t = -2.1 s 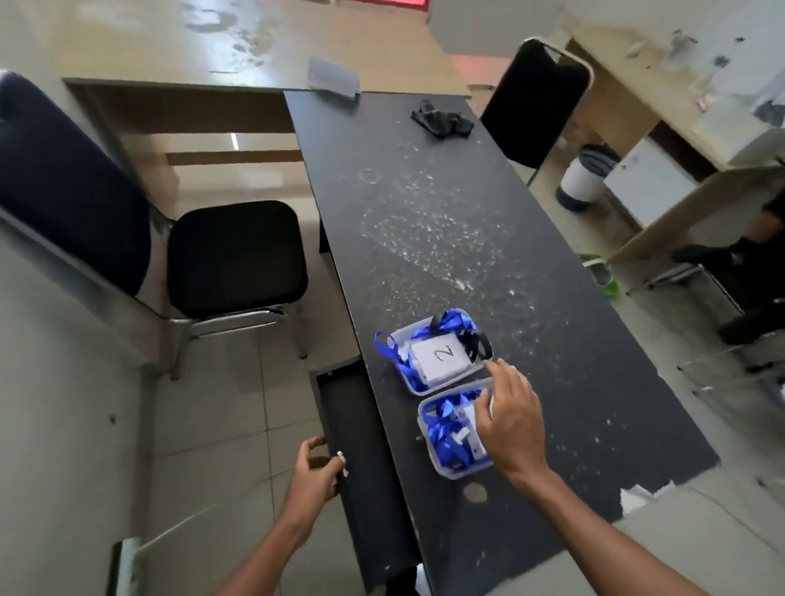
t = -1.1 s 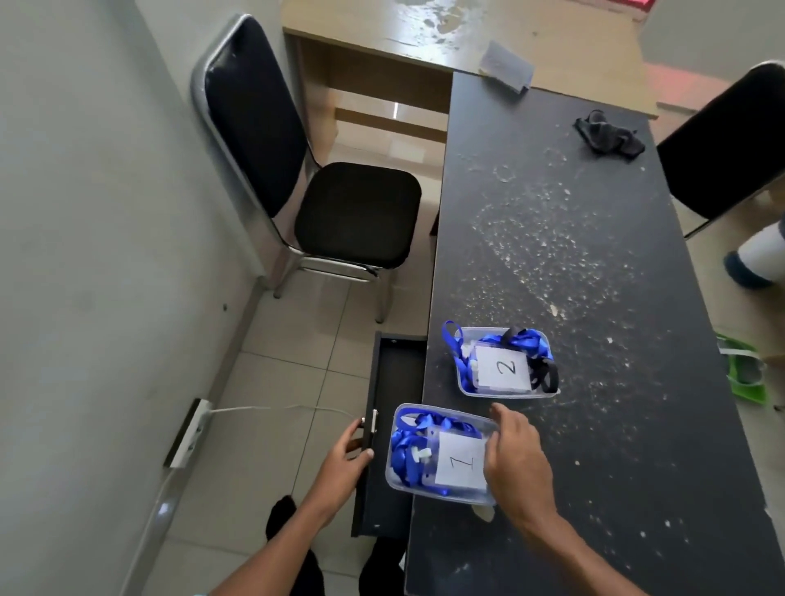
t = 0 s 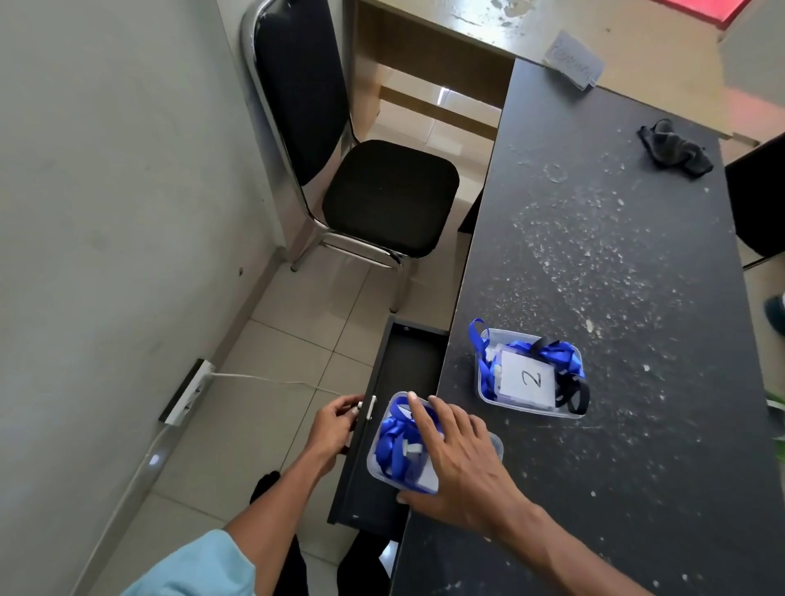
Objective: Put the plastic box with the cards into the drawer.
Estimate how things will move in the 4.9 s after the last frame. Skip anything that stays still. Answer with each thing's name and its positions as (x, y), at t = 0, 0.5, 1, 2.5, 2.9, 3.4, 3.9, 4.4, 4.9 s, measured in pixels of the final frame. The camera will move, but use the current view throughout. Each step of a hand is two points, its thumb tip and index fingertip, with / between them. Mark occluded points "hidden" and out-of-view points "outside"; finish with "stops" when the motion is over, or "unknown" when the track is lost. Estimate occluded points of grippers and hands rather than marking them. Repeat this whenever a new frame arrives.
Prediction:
clear plastic box of blue lanyard cards labeled 1: (420, 447) (353, 441) (342, 460) (386, 462) (390, 456) (385, 472) (391, 481) stops
clear plastic box of blue lanyard cards labeled 2: (530, 374) (530, 374) (530, 374) (530, 374) (530, 374) (530, 374) (530, 374) (489, 362) (361, 346)
left hand: (358, 407)/(367, 398) (365, 419)/(361, 421) (336, 362)/(361, 398) (373, 364)/(378, 341) (373, 364)/(378, 341) (375, 361)/(378, 337) (378, 361)/(379, 340) (382, 360)/(384, 339) (365, 365)/(360, 361)
right hand: (397, 493)/(415, 389) (334, 489)/(344, 390) (332, 508)/(324, 414) (379, 497)/(365, 426) (373, 492)/(361, 441) (365, 489)/(370, 441) (455, 374)/(474, 293) (467, 391)/(473, 308) (349, 390)/(354, 294)

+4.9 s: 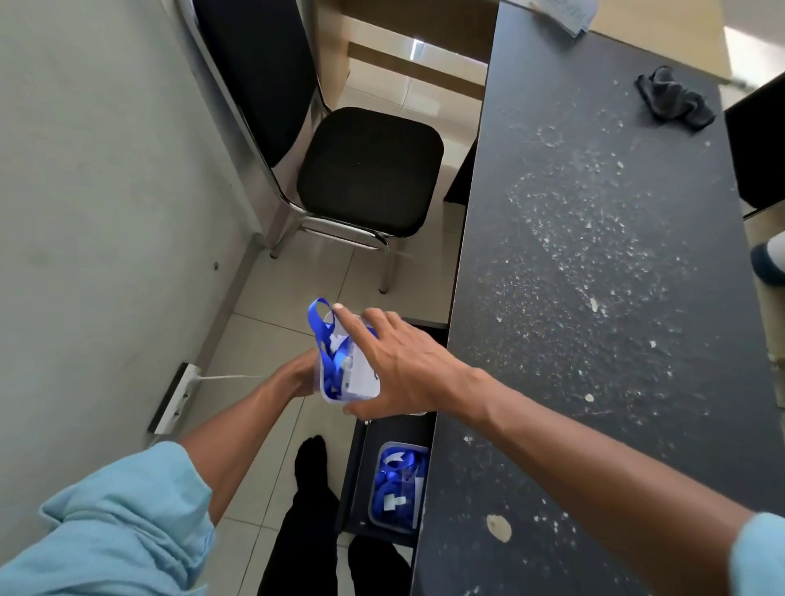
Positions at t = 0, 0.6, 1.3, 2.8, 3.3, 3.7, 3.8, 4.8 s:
clear plastic box of blue lanyard cards labeled 2: (356, 359) (389, 410) (405, 396) (401, 407) (407, 403) (409, 399) (410, 401) hidden
left hand: (361, 370)/(355, 369) (365, 329)/(374, 340) (376, 355)/(373, 335) (370, 360)/(373, 332) (381, 374)/(375, 336) (382, 367)/(373, 339) (375, 367)/(369, 343) (423, 402)/(430, 420)
right hand: (347, 411)/(342, 302) (399, 382)/(379, 356) (427, 357)/(418, 356) (400, 393)/(382, 381) (400, 363)/(394, 360) (414, 361)/(406, 358) (423, 360)/(417, 356) (439, 374)/(441, 373)

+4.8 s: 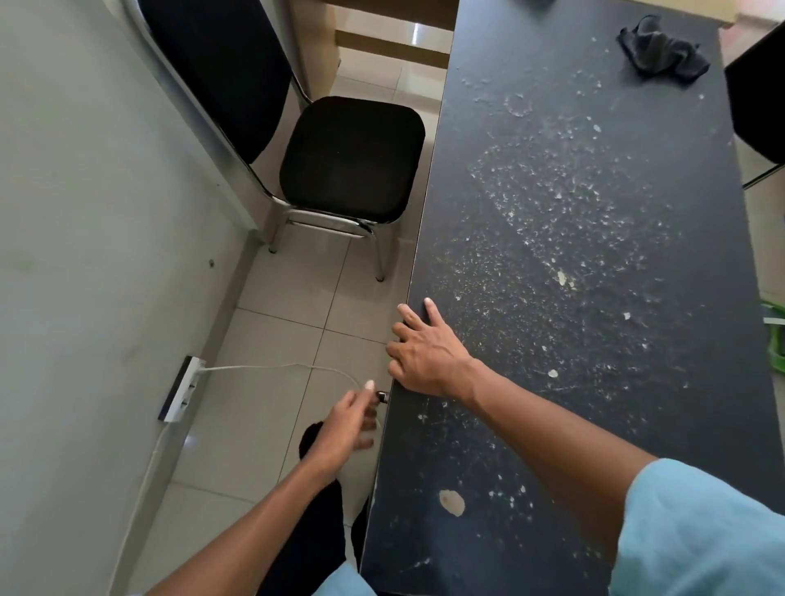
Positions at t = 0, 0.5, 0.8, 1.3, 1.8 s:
left hand: (374, 383)/(386, 400) (360, 417)/(391, 429) (355, 407)/(397, 430) (390, 457)/(398, 427) (398, 408)/(412, 411)
right hand: (389, 354)/(399, 354) (394, 368)/(385, 349) (377, 395)/(393, 398) (383, 381)/(370, 361) (422, 387)/(416, 345)

